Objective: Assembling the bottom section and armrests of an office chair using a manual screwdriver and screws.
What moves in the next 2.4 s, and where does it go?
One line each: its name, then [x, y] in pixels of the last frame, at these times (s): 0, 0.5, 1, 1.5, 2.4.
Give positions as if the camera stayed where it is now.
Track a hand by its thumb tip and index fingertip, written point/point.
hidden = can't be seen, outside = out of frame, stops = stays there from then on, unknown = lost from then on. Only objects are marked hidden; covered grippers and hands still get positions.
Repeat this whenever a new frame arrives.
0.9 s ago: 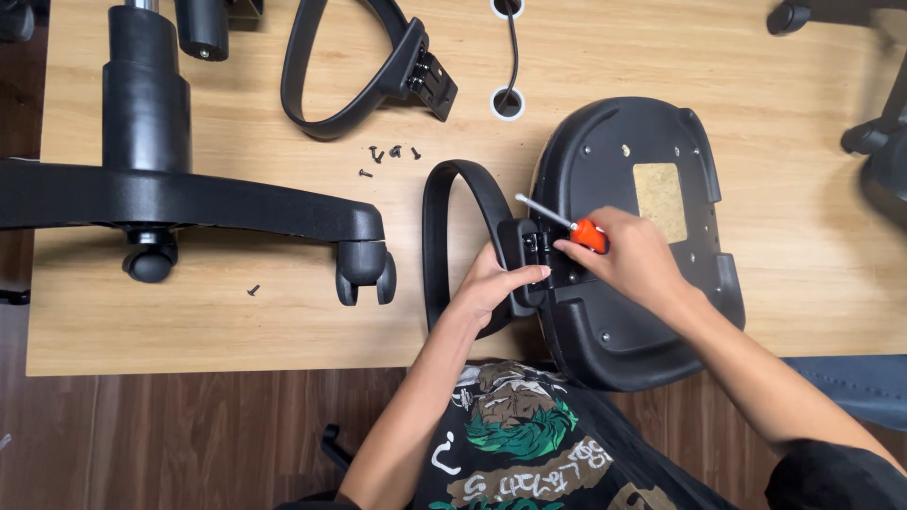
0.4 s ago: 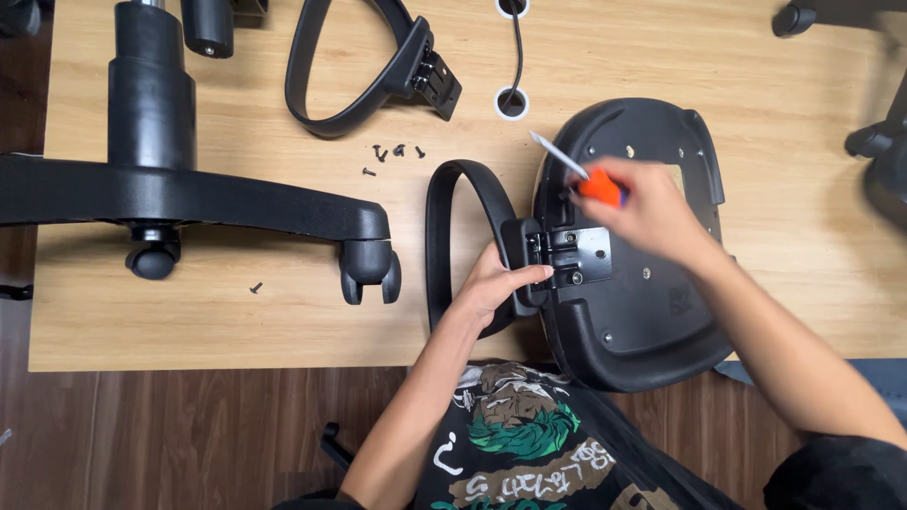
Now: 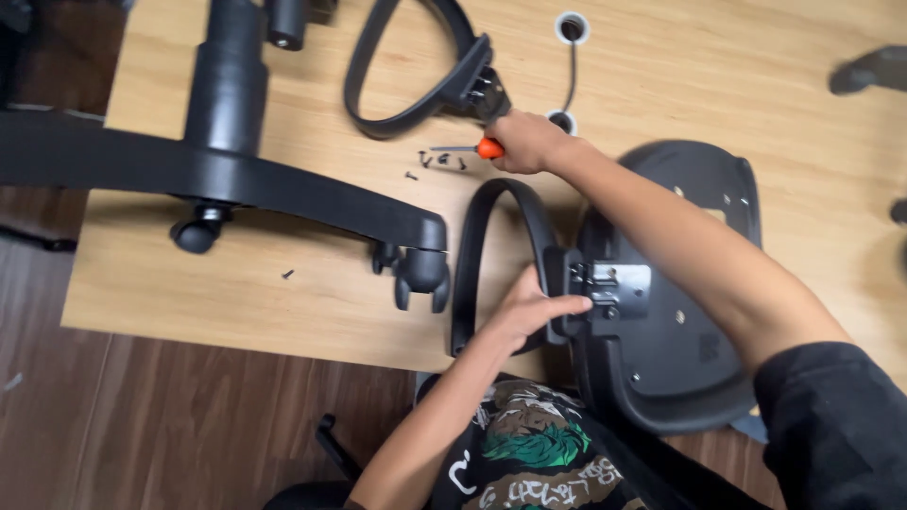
orange-handled screwdriver: [485, 147] [466, 154] [442, 150] [451, 158] [629, 173]
small black screw: [444, 159] [444, 159] [444, 159] [486, 170] [609, 204]
small black screw: [462, 164] [462, 164] [461, 176] [476, 188] [476, 188]
right hand: [497, 162]/[493, 146] [478, 167]/[475, 157] [451, 165]/[449, 151] [456, 177]/[455, 159] [613, 208]/[605, 202]

